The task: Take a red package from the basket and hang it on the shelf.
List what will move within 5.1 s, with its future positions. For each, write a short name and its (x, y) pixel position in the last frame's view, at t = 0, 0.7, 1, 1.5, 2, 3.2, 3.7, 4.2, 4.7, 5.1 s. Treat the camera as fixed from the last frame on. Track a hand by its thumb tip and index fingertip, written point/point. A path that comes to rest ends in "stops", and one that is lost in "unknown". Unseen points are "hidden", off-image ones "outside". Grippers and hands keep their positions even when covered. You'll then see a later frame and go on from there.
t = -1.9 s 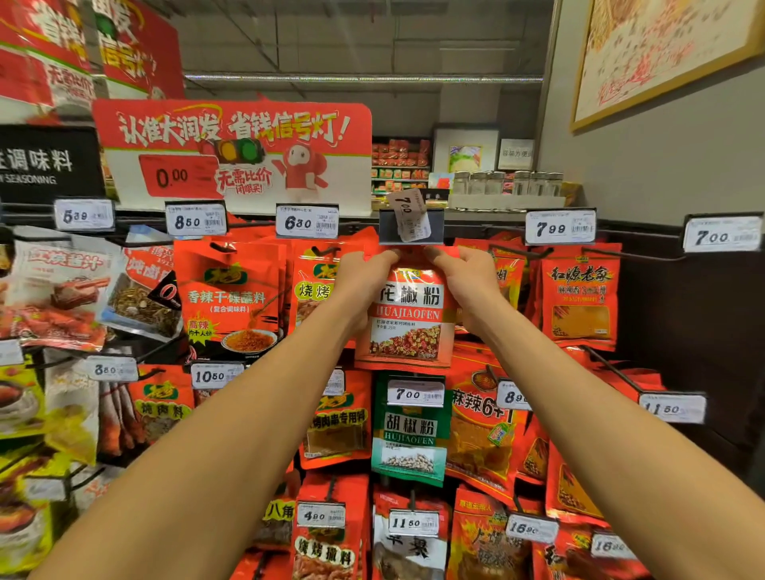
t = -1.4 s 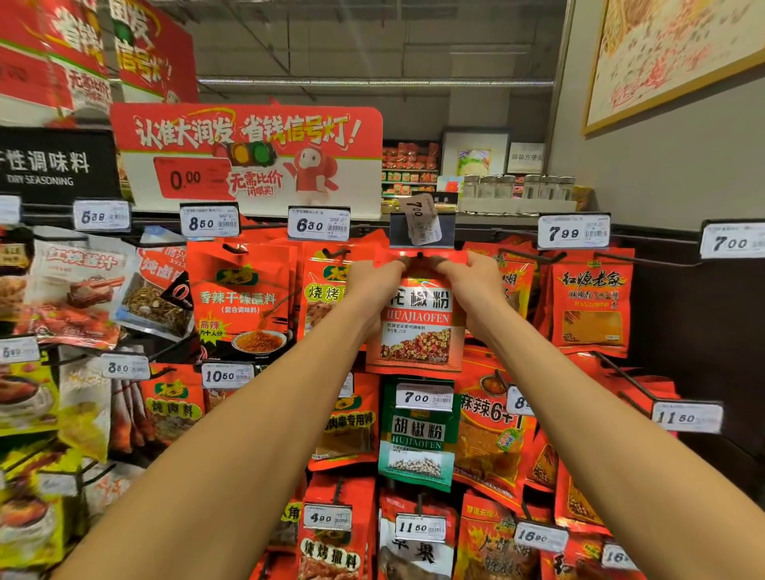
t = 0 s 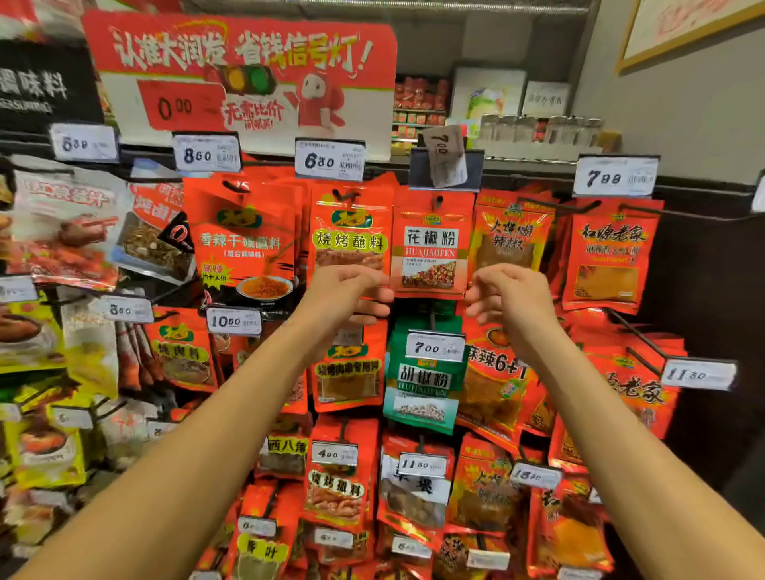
red Huajiaofen spice packet: hidden outside outside outside outside outside outside (346, 460) (356, 306) (370, 283)
red Huajiaofen spice packet: hidden hidden hidden hidden outside outside outside (434, 452) (443, 285) (449, 257)
left hand: (376, 279)/(388, 284) outside outside outside outside outside outside (334, 431)/(341, 428) (340, 256)/(342, 265) (360, 227)/(356, 240)
right hand: (480, 278)/(472, 284) outside outside outside outside outside outside (435, 398)/(427, 403) (456, 213)/(450, 217) (452, 195)/(451, 207)

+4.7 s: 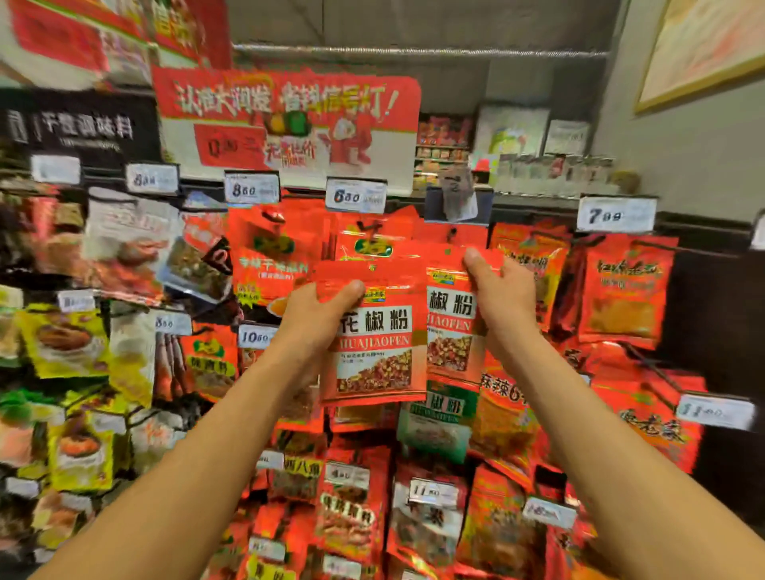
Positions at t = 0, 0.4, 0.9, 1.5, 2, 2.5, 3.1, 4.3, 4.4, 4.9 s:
red Huajiaofen spice packet: (373, 331) (386, 309) (392, 314) (446, 295) (447, 289) (439, 286) (444, 278) hidden hidden hidden
red Huajiaofen spice packet: (454, 313) (461, 288) (459, 287) hidden hidden hidden hidden hidden hidden hidden
left hand: (360, 284)/(362, 292) (379, 259)/(375, 271) (386, 262)/(381, 272) (436, 236)/(430, 248) (439, 231)/(430, 242) (415, 238)/(421, 256) (395, 264)/(399, 262) outside outside outside
right hand: (466, 249)/(460, 252) (464, 232)/(463, 244) (466, 230)/(467, 245) (498, 233)/(480, 246) (468, 241)/(467, 246) (453, 242)/(460, 248) (453, 228)/(468, 244) outside outside outside

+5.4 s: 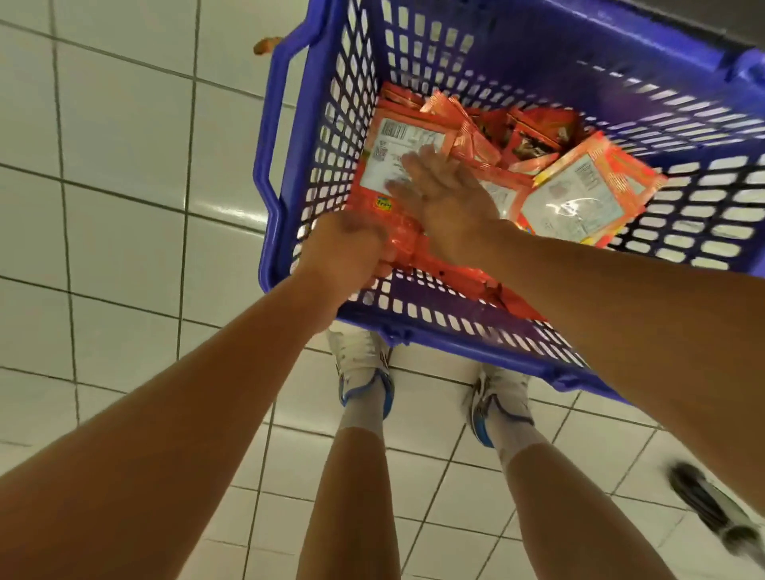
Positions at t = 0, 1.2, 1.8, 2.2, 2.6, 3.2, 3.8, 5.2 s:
red Huajiaofen spice packet: (398, 173) (365, 178) hidden hidden hidden hidden hidden hidden
left hand: (381, 241)/(397, 237) (348, 203)/(347, 173) unknown
right hand: (445, 232)/(399, 180) (465, 226)/(463, 202) unknown

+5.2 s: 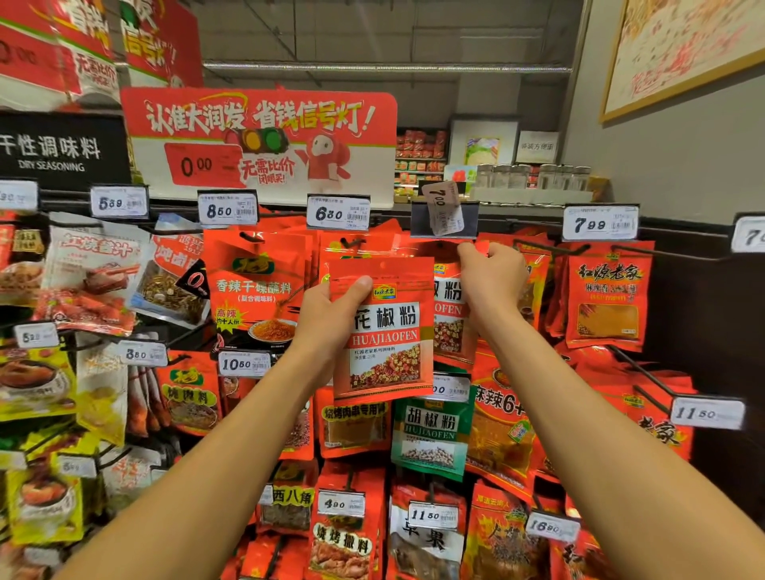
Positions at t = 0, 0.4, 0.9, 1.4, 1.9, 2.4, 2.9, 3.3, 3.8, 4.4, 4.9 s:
red Huajiaofen spice packet: (382, 328) (387, 327) (417, 315) (443, 306) (435, 303) (430, 293) (429, 295) hidden hidden hidden hidden
left hand: (368, 278)/(370, 289) (372, 278)/(374, 287) (398, 265)/(406, 279) (424, 250)/(421, 260) (422, 247)/(417, 260) (392, 273)/(399, 278) (365, 391)/(377, 394) outside outside outside outside
right hand: (465, 246)/(464, 264) (451, 246)/(455, 265) (475, 237)/(479, 242) (454, 252)/(454, 255) (451, 244)/(455, 263) (455, 243)/(459, 260) (492, 402)/(489, 409) outside outside outside outside

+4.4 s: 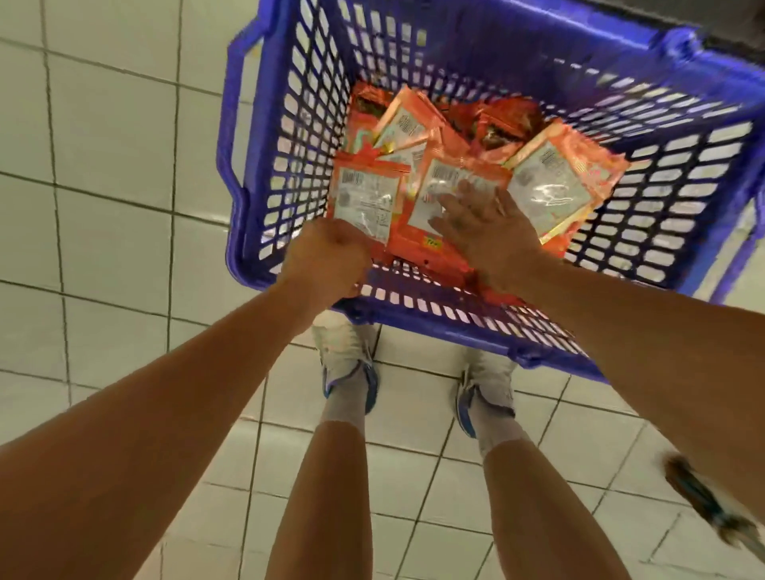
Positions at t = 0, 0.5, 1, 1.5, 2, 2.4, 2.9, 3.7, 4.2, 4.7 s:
red Huajiaofen spice packet: (445, 213) (458, 209) (443, 215) (416, 215) (441, 199) hidden hidden hidden hidden hidden
red Huajiaofen spice packet: hidden hidden hidden (514, 232) (611, 128) hidden hidden hidden hidden hidden
left hand: (360, 250)/(374, 255) (364, 244)/(378, 252) (418, 226)/(368, 149) (399, 210)/(406, 200) (406, 180)/(413, 165) unknown
right hand: (477, 256)/(434, 209) (493, 241)/(458, 197) (478, 222)/(468, 237) (530, 262)/(525, 180) (577, 158)/(580, 112) unknown

